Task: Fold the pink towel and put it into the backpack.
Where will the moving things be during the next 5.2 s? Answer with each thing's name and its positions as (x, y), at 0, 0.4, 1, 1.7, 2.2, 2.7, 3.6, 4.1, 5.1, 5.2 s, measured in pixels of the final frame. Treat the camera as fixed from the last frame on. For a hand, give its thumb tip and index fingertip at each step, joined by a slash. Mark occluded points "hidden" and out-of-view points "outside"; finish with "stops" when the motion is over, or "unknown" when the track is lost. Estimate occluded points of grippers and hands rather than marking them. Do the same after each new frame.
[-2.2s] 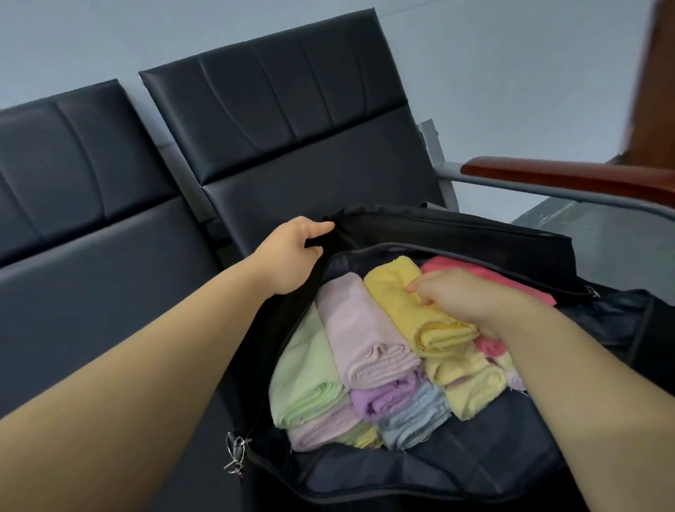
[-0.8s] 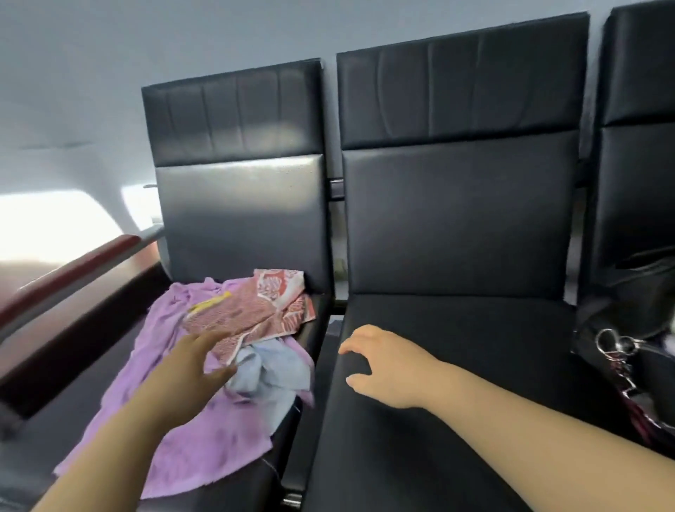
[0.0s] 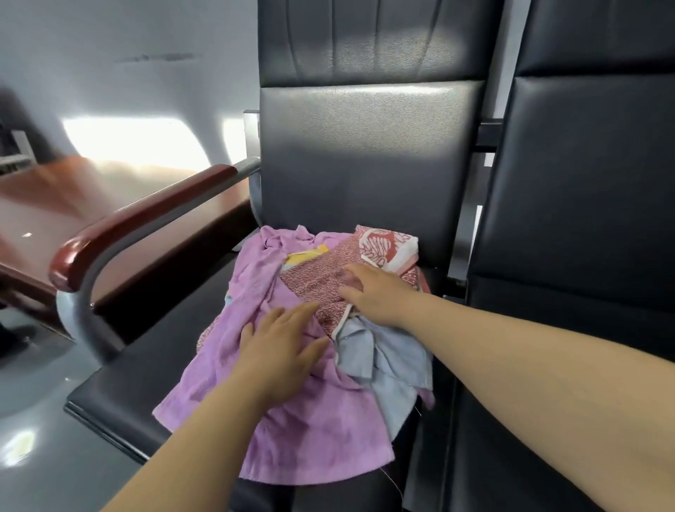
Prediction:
pink speckled towel: (340, 277) (340, 290) (389, 328) (424, 342) (461, 359) (477, 360) (539, 368) (562, 366) (631, 400) (608, 400)
left hand: (328, 336)/(316, 301) (327, 349)/(300, 302) (339, 368)/(316, 321) (399, 380)/(379, 329) (405, 395)/(380, 329) (419, 414)/(387, 330) (391, 418)/(379, 337) (409, 444)/(386, 350) outside outside
right hand: (341, 289)/(344, 269) (352, 285)/(346, 264) (455, 363)/(449, 346) (422, 394)/(430, 336) (510, 400)/(527, 347) (494, 400)/(509, 347) (524, 422)/(536, 357) (534, 429)/(534, 370) outside outside

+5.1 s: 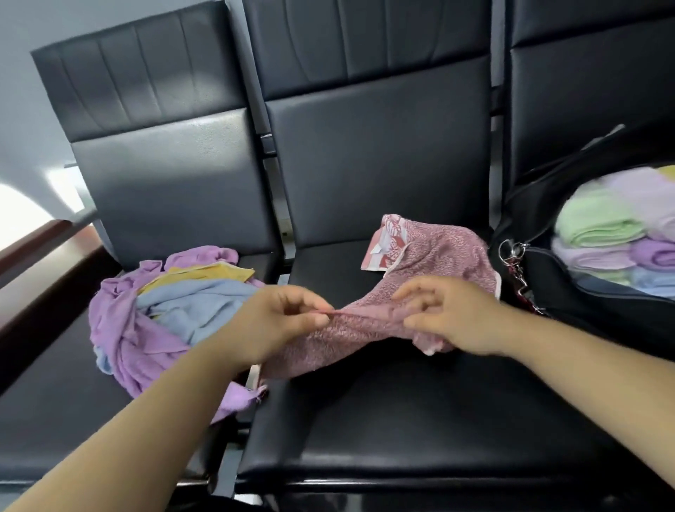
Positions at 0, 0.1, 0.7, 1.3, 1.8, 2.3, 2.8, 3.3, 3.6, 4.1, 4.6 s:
pink speckled towel: (390, 296) (376, 300) (390, 296) (403, 293) (398, 290) (402, 290) (403, 290) (410, 290) (403, 279) (396, 278) (394, 282)
left hand: (329, 322)/(329, 317) (326, 298)/(329, 298) (358, 263)/(364, 271) (359, 265)/(366, 262) (352, 276)/(362, 278) (352, 276)/(362, 275) (360, 317)/(369, 314) (382, 323)/(388, 308) (359, 265)/(370, 268) (344, 271)/(361, 274) (343, 300)/(361, 295)
right hand: (408, 324)/(396, 302) (425, 295)/(412, 272) (435, 256)/(419, 251) (436, 305)/(419, 294) (442, 323)/(427, 317) (441, 245)/(428, 236) (444, 249)/(432, 255) (456, 278)/(447, 281) (442, 320)/(435, 318) (435, 298)/(434, 292) (447, 266)/(437, 265)

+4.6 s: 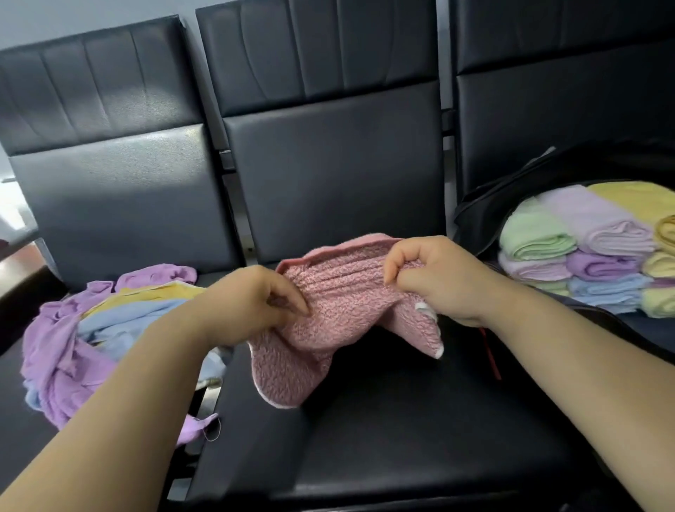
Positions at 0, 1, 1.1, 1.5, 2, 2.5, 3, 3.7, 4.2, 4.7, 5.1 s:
pink speckled towel: (343, 301) (327, 226) (317, 198) (358, 229) (332, 239) (270, 75) (303, 199) (367, 390) (354, 433) (356, 425) (357, 414)
left hand: (294, 321)/(310, 315) (239, 174)/(257, 174) (223, 128)/(231, 119) (143, 78)/(167, 28) (128, 130)/(181, 107) outside (187, 242)/(233, 222) (286, 371)/(295, 348) (275, 373)/(275, 376) (259, 333)/(264, 334) (260, 326)/(263, 323)
right hand: (394, 284)/(382, 283) (387, 206)/(371, 200) (408, 138)/(384, 133) (453, 25)/outside (408, 98)/(360, 87) outside (406, 210)/(373, 198) (404, 335)/(391, 326) (393, 366)/(392, 366) (401, 318)/(399, 313) (413, 305)/(406, 299)

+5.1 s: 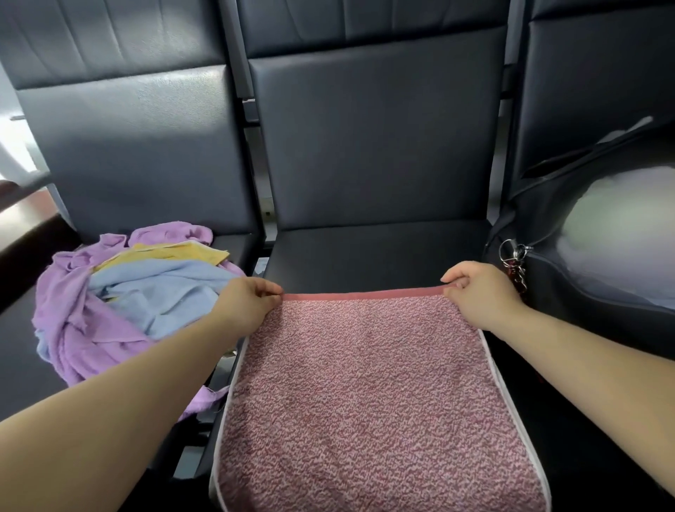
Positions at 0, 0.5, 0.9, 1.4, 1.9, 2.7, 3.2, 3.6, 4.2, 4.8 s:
pink speckled towel: (378, 399) (377, 397) (375, 400) (372, 398) (347, 317) (361, 367) (353, 343) (368, 340) (392, 321) (391, 310)
left hand: (279, 296)/(282, 293) (279, 298)/(275, 298) (278, 301)/(272, 298) (261, 290)/(250, 288) (210, 187)/(210, 185) (233, 340)/(236, 332) (250, 297)/(249, 288) (363, 355)/(355, 331) (381, 393)/(388, 365) (347, 339)/(356, 336)
right hand: (448, 289)/(441, 282) (442, 291)/(440, 281) (451, 298)/(444, 290) (453, 293)/(445, 281) (454, 167)/(450, 158) (476, 314)/(464, 310) (429, 269)/(428, 254) (424, 311)/(410, 302) (427, 390)/(421, 372) (452, 376)/(432, 356)

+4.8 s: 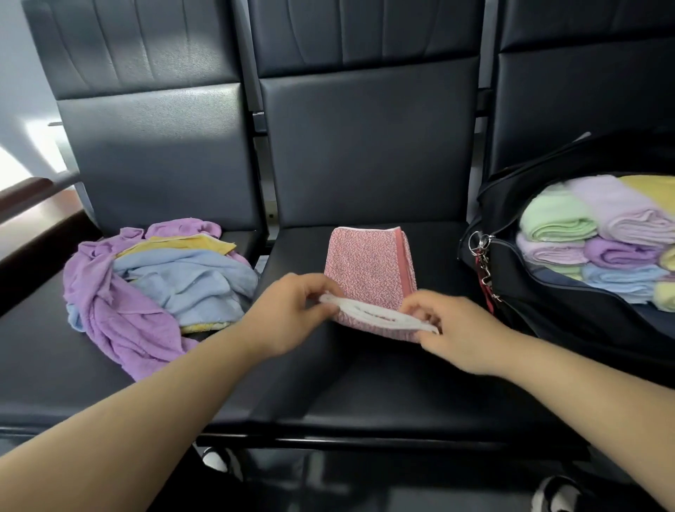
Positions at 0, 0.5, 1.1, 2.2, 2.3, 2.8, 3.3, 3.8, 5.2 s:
pink speckled towel: (371, 283) (372, 347) (364, 333) (350, 328) (351, 331) (355, 329) (358, 326) (361, 317) (568, 238)
left hand: (334, 306)/(341, 302) (319, 293)/(328, 294) (320, 289)/(327, 286) (345, 371)/(354, 332) (343, 387)/(355, 332) (329, 328)/(328, 311) (327, 302)/(325, 294) (329, 299)/(331, 287) (465, 219)/(499, 197)
right hand: (420, 339)/(404, 322) (414, 302)/(408, 293) (397, 291)/(399, 290) (388, 368)/(373, 341) (388, 359)/(375, 338) (400, 358)/(390, 314) (396, 313)/(399, 300) (397, 300)/(392, 286) (527, 266)/(523, 240)

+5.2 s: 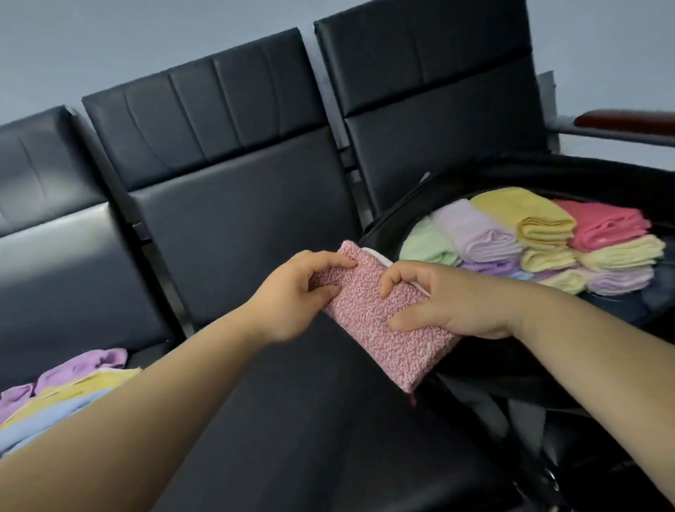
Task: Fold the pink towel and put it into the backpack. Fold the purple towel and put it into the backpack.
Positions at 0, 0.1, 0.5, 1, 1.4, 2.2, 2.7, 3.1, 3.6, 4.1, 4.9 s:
pink speckled towel: (385, 317) (435, 284) (615, 153) (608, 169) (583, 183) (581, 172) (583, 186) hidden hidden hidden hidden
purple towel: (15, 401) (15, 401) (15, 401) (15, 401) (15, 401) (15, 401) (15, 401) (15, 401) outside outside outside
black backpack: (548, 317) (548, 317) (548, 317) (564, 306) (570, 294) (576, 285) (545, 285) (545, 285) hidden hidden hidden
left hand: (336, 289)/(354, 264) (376, 263)/(394, 237) (494, 183)/(513, 160) (501, 160)/(529, 162) (504, 139)/(530, 132) (500, 165)/(524, 150) (311, 285)/(306, 249) (71, 469)/(70, 425) outside outside outside
right hand: (391, 330)/(380, 304) (427, 302)/(417, 274) (595, 203)/(593, 166) (586, 205)/(580, 170) (572, 194)/(576, 179) (560, 183)/(561, 183) (364, 270)/(363, 242) (146, 431)/(145, 393) (63, 481)/(77, 434) (15, 493)/(48, 437) outside

